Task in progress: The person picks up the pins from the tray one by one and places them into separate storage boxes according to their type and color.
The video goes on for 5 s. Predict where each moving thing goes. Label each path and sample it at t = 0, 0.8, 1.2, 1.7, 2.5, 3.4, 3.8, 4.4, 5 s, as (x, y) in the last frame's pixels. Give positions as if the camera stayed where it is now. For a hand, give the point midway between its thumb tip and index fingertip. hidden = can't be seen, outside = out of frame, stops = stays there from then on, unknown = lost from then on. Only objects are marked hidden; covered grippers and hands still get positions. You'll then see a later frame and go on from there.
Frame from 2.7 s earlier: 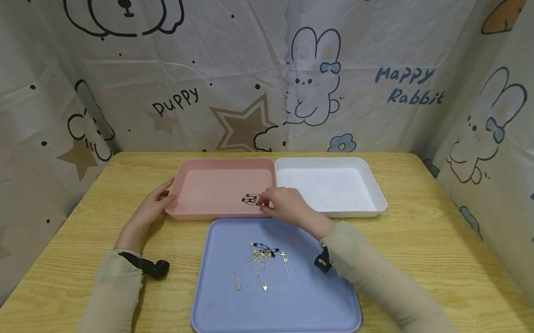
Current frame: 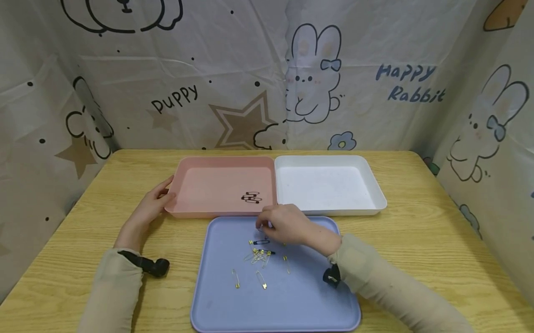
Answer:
black safety pin: (261, 231) (251, 199) (250, 193) stops
right hand: (261, 226) (253, 200) (252, 191) (248, 186) (251, 188) (265, 210) (271, 221) (273, 228) (272, 227)

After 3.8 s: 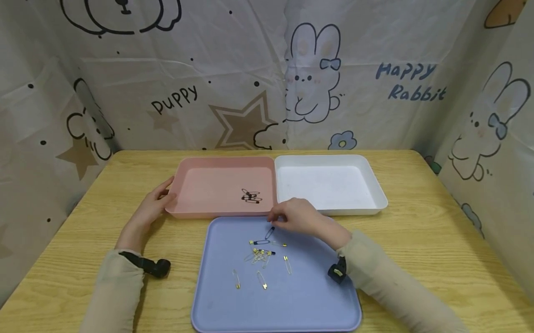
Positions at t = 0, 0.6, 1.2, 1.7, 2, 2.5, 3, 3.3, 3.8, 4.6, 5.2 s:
black safety pin: (270, 232) (270, 232) (269, 231) (267, 227) (263, 224) (257, 208) (252, 197) (250, 194) (249, 193) stops
right hand: (271, 221) (273, 228) (272, 227) (270, 223) (265, 219) (259, 208) (255, 198) (254, 194) (254, 191) (252, 188) (250, 188)

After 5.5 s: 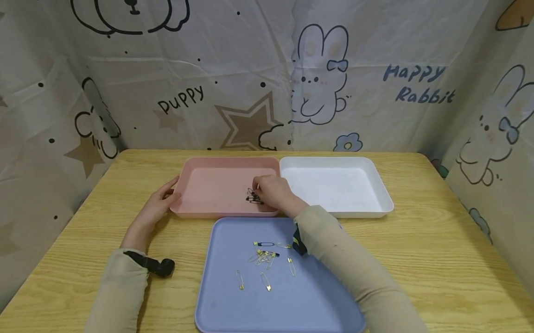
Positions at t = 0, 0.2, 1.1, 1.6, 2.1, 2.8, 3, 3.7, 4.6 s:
right hand: (255, 189) (255, 189) (259, 195) (263, 200) (267, 208) (271, 223) (270, 229) (269, 240) (268, 238)

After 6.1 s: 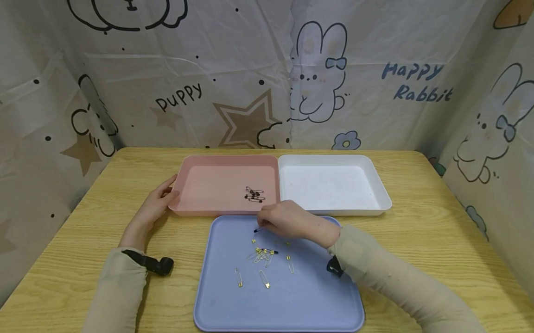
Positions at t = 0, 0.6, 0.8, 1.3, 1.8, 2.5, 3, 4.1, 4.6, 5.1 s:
black safety pin: (259, 228) (254, 217) (253, 212) (252, 200) (254, 198) (254, 195) (254, 196) (254, 196) hidden hidden
right hand: (262, 224) (257, 214) (255, 210) (255, 198) (257, 194) (258, 193) (257, 194) (269, 208) (274, 228) (276, 248)

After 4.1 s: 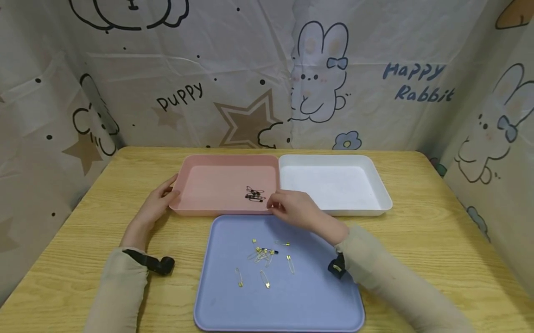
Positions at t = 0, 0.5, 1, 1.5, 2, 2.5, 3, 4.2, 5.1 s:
black safety pin: (271, 252) (271, 252) (272, 252) (270, 250) (269, 246) (262, 231) (254, 209) (256, 193) (256, 193)
right hand: (269, 208) (275, 228) (277, 248) (276, 245) (275, 240) (266, 225) (257, 211) (258, 190) (258, 189)

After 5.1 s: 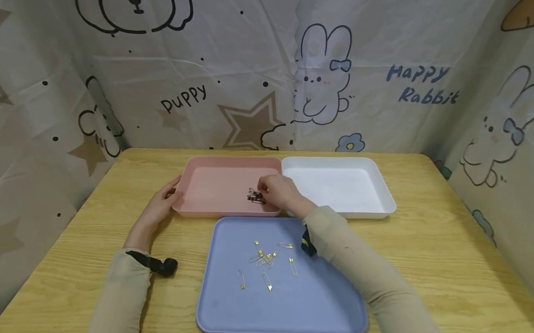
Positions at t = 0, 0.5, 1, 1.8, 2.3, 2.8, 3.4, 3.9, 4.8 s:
gold safety pin: (286, 245) (286, 245) (286, 245) (286, 245) (286, 245) (286, 245) (286, 245) (290, 244) (296, 239)
left hand: (183, 182) (183, 183) (182, 183) (232, 199) (260, 219) (280, 234) (286, 242) (287, 243) (292, 235)
right hand: (261, 190) (273, 185) (297, 185) (356, 183) (377, 186) (380, 189) stops

